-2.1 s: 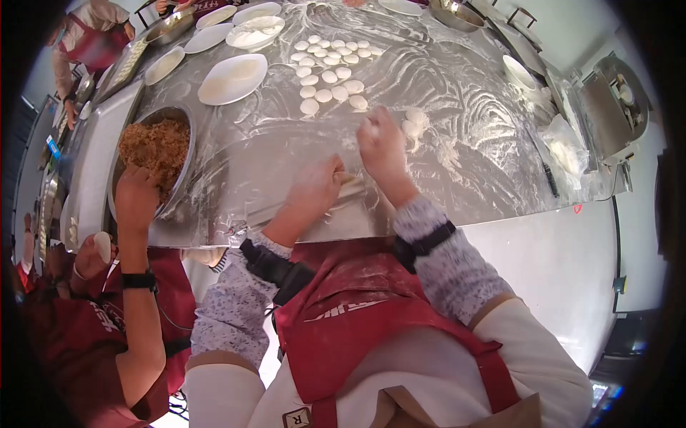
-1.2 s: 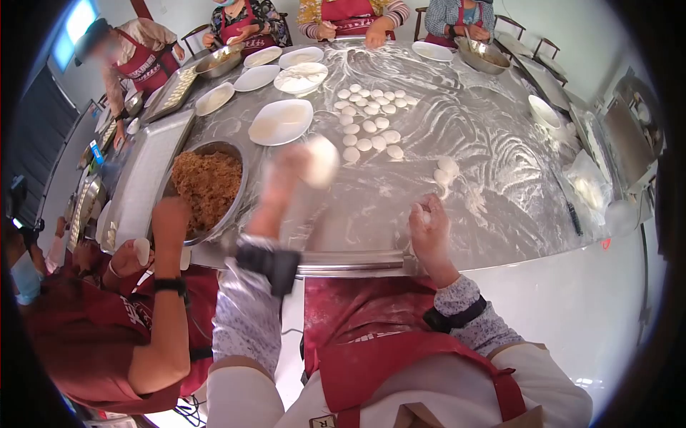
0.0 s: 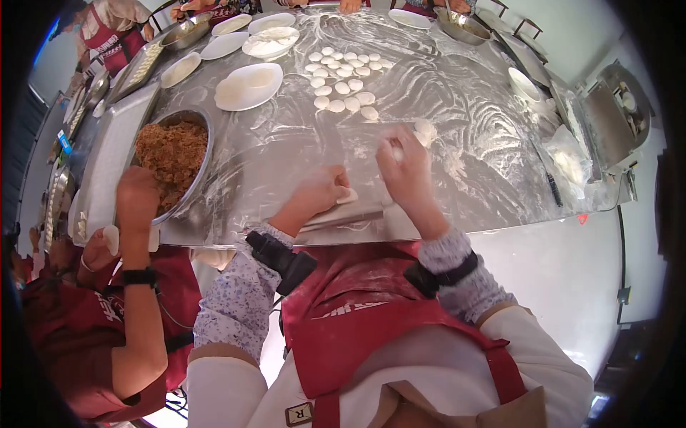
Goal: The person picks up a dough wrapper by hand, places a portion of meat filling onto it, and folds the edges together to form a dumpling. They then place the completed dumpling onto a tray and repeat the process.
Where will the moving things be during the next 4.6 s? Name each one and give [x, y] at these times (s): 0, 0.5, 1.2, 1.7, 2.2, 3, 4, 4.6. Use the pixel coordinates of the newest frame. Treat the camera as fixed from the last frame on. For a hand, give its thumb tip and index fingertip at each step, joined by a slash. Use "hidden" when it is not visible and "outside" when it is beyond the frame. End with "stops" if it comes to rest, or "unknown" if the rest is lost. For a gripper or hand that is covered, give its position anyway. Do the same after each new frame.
steel lever rolling pin: [334, 218] [326, 205] [336, 219] [341, 227] [342, 229] [334, 219] [342, 229] [337, 226]
right hand: [381, 142]/[382, 142] [377, 136]/[380, 132] [386, 150]/[389, 146] [392, 160]/[395, 156] [395, 167]/[399, 163] [387, 147]/[391, 145] [394, 166]/[397, 163] [392, 158]/[394, 155]

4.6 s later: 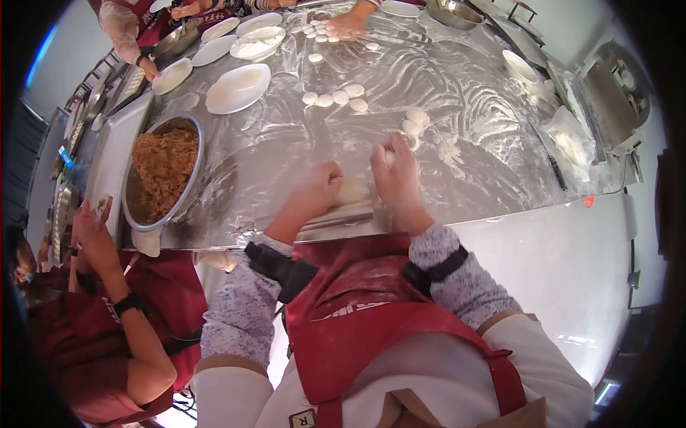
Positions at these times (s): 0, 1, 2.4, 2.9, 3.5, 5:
steel lever rolling pin: [325, 220] [323, 213] [316, 204] [317, 202] [327, 221] [325, 222]
white dough round: [347, 193] [229, 92] stops
white dough round: [325, 101] [325, 101] [345, 184] [348, 182] [341, 190] [342, 197]
left hand: [340, 181]/[338, 177] [331, 119]/[333, 111] [348, 175]/[343, 171] [346, 170]/[342, 167] [331, 180]/[324, 175] [340, 182]/[337, 176]
right hand: [376, 148]/[379, 145] [377, 152]/[380, 152] [359, 124]/[363, 120] [357, 123]/[363, 119] [383, 164]/[385, 162] [375, 150]/[379, 148]

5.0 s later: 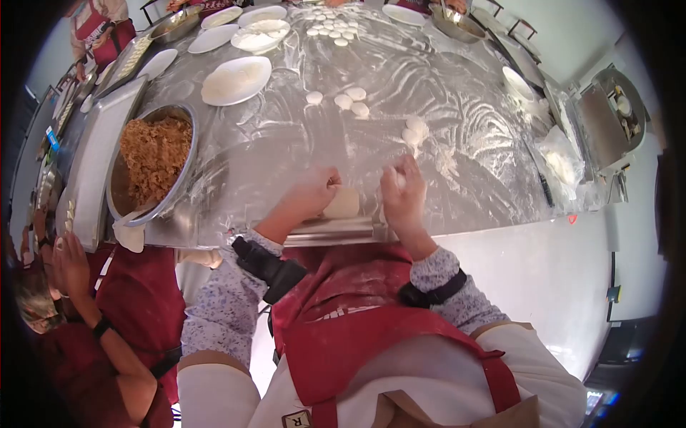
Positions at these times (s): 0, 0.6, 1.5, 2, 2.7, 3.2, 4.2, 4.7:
steel lever rolling pin: [325, 228] [318, 213] [321, 217] [318, 216] [313, 220] [315, 218] [321, 218] [323, 233]
white dough round: [341, 203] [346, 198] [348, 203] [342, 203] [225, 82] stops
white dough round: [314, 97] [314, 97] [314, 97] [314, 97] [314, 97] [310, 110] [344, 199] [345, 205]
left hand: [339, 187]/[336, 181] [341, 182]/[341, 177] [343, 185]/[341, 180] [341, 185]/[340, 180] [267, 86]/[254, 72] [314, 128]/[316, 124] [342, 184]/[336, 182] [341, 191]/[335, 185]
right hand: [382, 158]/[385, 157] [373, 138]/[375, 134] [376, 145]/[379, 143] [377, 142]/[379, 140] [383, 160]/[385, 160] [383, 156]/[385, 157] [377, 148]/[380, 145] [385, 165]/[388, 164]

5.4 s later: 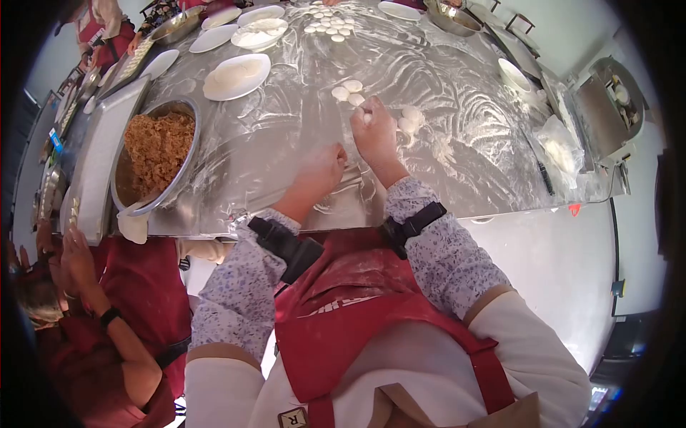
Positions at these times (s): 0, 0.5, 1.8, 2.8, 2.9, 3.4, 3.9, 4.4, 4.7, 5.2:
steel lever rolling pin: [311, 196] [312, 218] [320, 206] [317, 201] [322, 201] [324, 209] [320, 217] [323, 215] [316, 207] [315, 210]
white dough round: [343, 178] hidden [345, 185] [347, 192] [353, 182] [347, 188] [341, 192] [341, 190] [348, 181] [233, 73]
left hand: [343, 166]/[339, 161] [245, 110]/[239, 110] [340, 175]/[336, 170] [349, 168]/[349, 163] [349, 168]/[348, 162] [342, 172]/[341, 167] [333, 174]/[333, 171] [333, 173]/[334, 168] [342, 175]/[341, 167] [248, 90]/[245, 79]
right hand: [362, 116]/[366, 114] [383, 157]/[386, 160] [372, 132]/[375, 131] [367, 123]/[372, 122] [374, 135]/[378, 135] [377, 142]/[381, 141] [379, 150]/[383, 149] [380, 147]/[383, 147] [371, 134]/[376, 131] [381, 149]/[384, 151]

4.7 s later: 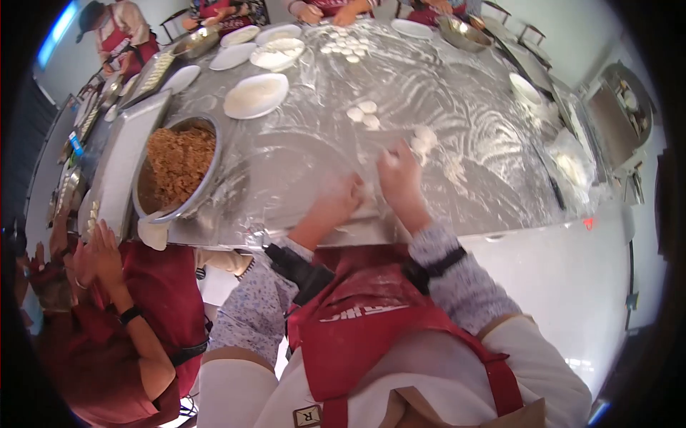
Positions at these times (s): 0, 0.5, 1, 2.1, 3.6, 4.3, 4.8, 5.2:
steel lever rolling pin: [329, 224] [328, 226] [336, 228] [321, 223] [323, 207] [323, 219] stops
white dough round: [361, 199] [253, 92] stops
white dough round: [371, 122] [371, 122] [366, 139] hidden [316, 190] stops
small floury dough piece: [420, 146] [420, 146] [420, 146] [420, 146] [420, 146] [420, 146] [375, 166] [368, 166]
left hand: [356, 194]/[355, 186] [267, 110]/[264, 99] [367, 152]/[372, 143] [318, 178]/[315, 170] [279, 255]/[280, 260] [128, 183]/[141, 177] [273, 269]/[276, 267] [307, 187]/[302, 179]
right hand: [382, 155]/[387, 152] [391, 169]/[394, 171] [390, 167]/[393, 168] [385, 158]/[388, 160] [416, 194]/[413, 186] [422, 193]/[427, 179] [377, 149]/[378, 132] [383, 166]/[380, 163]

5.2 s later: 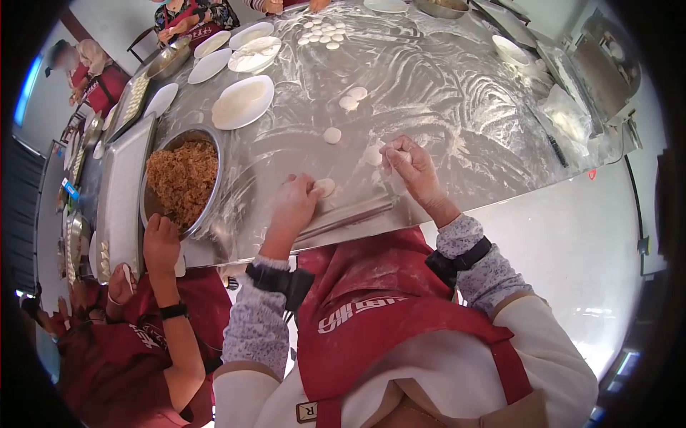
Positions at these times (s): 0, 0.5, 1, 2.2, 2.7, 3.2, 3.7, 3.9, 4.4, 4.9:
steel lever rolling pin: [338, 220] [351, 226] [349, 227] [344, 210] [351, 221] [353, 228] [348, 225] [341, 209] [342, 210] [342, 217]
white dough round: [324, 187] [360, 199] [362, 203] [367, 185] [364, 195] [361, 202] [362, 198] stops
left hand: [316, 188]/[309, 180] [361, 195]/[356, 187] [358, 194]/[351, 192] [356, 175]/[351, 174] [354, 182]/[352, 178] [353, 183]/[351, 181] [354, 183]/[353, 179] [359, 176]/[358, 175] [356, 177]/[355, 173] [355, 181]/[354, 176]
right hand: [389, 156]/[385, 153] [397, 164]/[389, 164] [398, 162]/[396, 160] [379, 136]/[380, 132] [391, 150]/[393, 146] [399, 162]/[399, 157] [393, 154]/[394, 149] [374, 129]/[377, 123] [377, 134]/[379, 128] [388, 143]/[389, 140]

